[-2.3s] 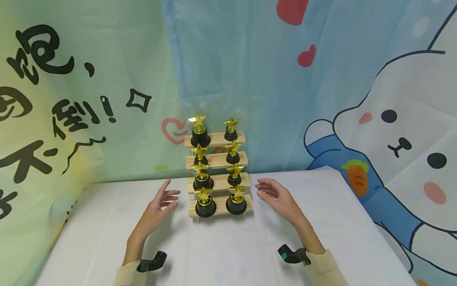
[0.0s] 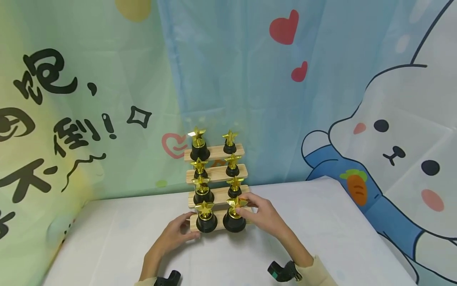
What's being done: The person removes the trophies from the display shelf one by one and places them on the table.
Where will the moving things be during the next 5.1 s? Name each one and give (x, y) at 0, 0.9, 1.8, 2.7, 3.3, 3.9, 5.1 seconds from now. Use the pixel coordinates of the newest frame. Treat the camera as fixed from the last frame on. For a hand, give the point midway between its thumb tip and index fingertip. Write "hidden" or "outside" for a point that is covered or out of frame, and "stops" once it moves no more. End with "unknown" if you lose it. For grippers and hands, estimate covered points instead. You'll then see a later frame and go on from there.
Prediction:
large gold star trophy with black base: (235, 216) (222, 230) (201, 254) (197, 261) (195, 264) (193, 266) (192, 267)
right hand: (245, 202) (232, 214) (211, 238) (206, 246) (203, 251) (202, 252) (201, 254)

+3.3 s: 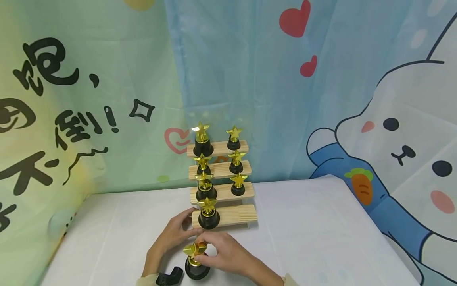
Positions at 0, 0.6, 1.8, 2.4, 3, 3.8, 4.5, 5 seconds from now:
right hand: (205, 248) (204, 250) (203, 251) (204, 256) (204, 258) (204, 257) (215, 229) (223, 214)

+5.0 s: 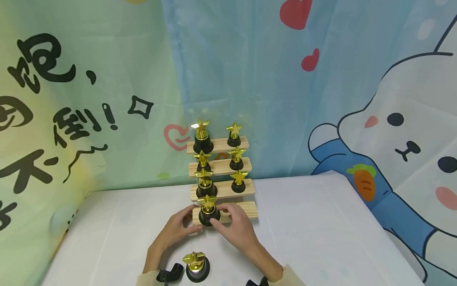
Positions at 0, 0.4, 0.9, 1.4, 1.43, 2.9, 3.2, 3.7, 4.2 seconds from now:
large gold star trophy with black base: (208, 211) (208, 211) (209, 211) (209, 211) (209, 211) (211, 214) (213, 218) (217, 226) (218, 236)
right hand: (224, 211) (223, 207) (220, 206) (219, 206) (219, 206) (220, 209) (224, 215) (227, 222) (228, 231)

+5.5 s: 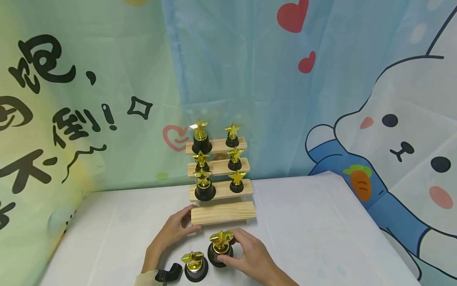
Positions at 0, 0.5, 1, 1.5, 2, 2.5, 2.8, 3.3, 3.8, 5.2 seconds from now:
large gold star trophy with black base: (221, 249) (221, 252) (223, 253) (225, 255) (225, 257) stops
right hand: (229, 241) (230, 245) (230, 246) (232, 247) (232, 249) (233, 251) (233, 251) (233, 252) (234, 252) (249, 226)

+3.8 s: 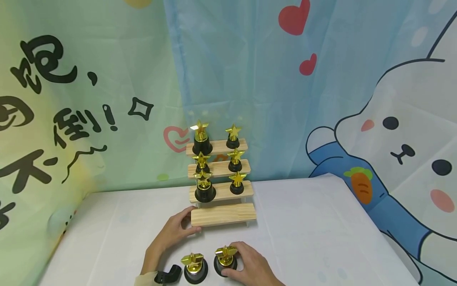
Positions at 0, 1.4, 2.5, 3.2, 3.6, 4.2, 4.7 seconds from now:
right hand: (233, 254) (249, 228) (256, 195) (253, 184) (249, 183) (245, 185) (246, 188)

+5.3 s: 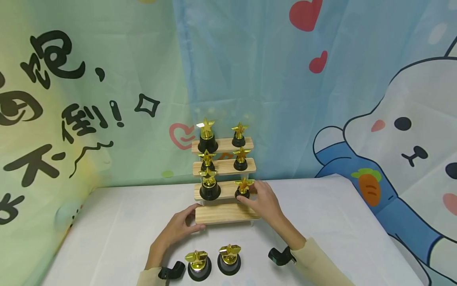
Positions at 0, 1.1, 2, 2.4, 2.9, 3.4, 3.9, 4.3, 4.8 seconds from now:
small gold star trophy with black base: (243, 189) (249, 214) (255, 235) (256, 241) (258, 243) (259, 243) (257, 243) (258, 244) (257, 248)
right hand: (252, 194) (257, 213) (261, 232) (260, 239) (263, 241) (264, 240) (262, 241) stops

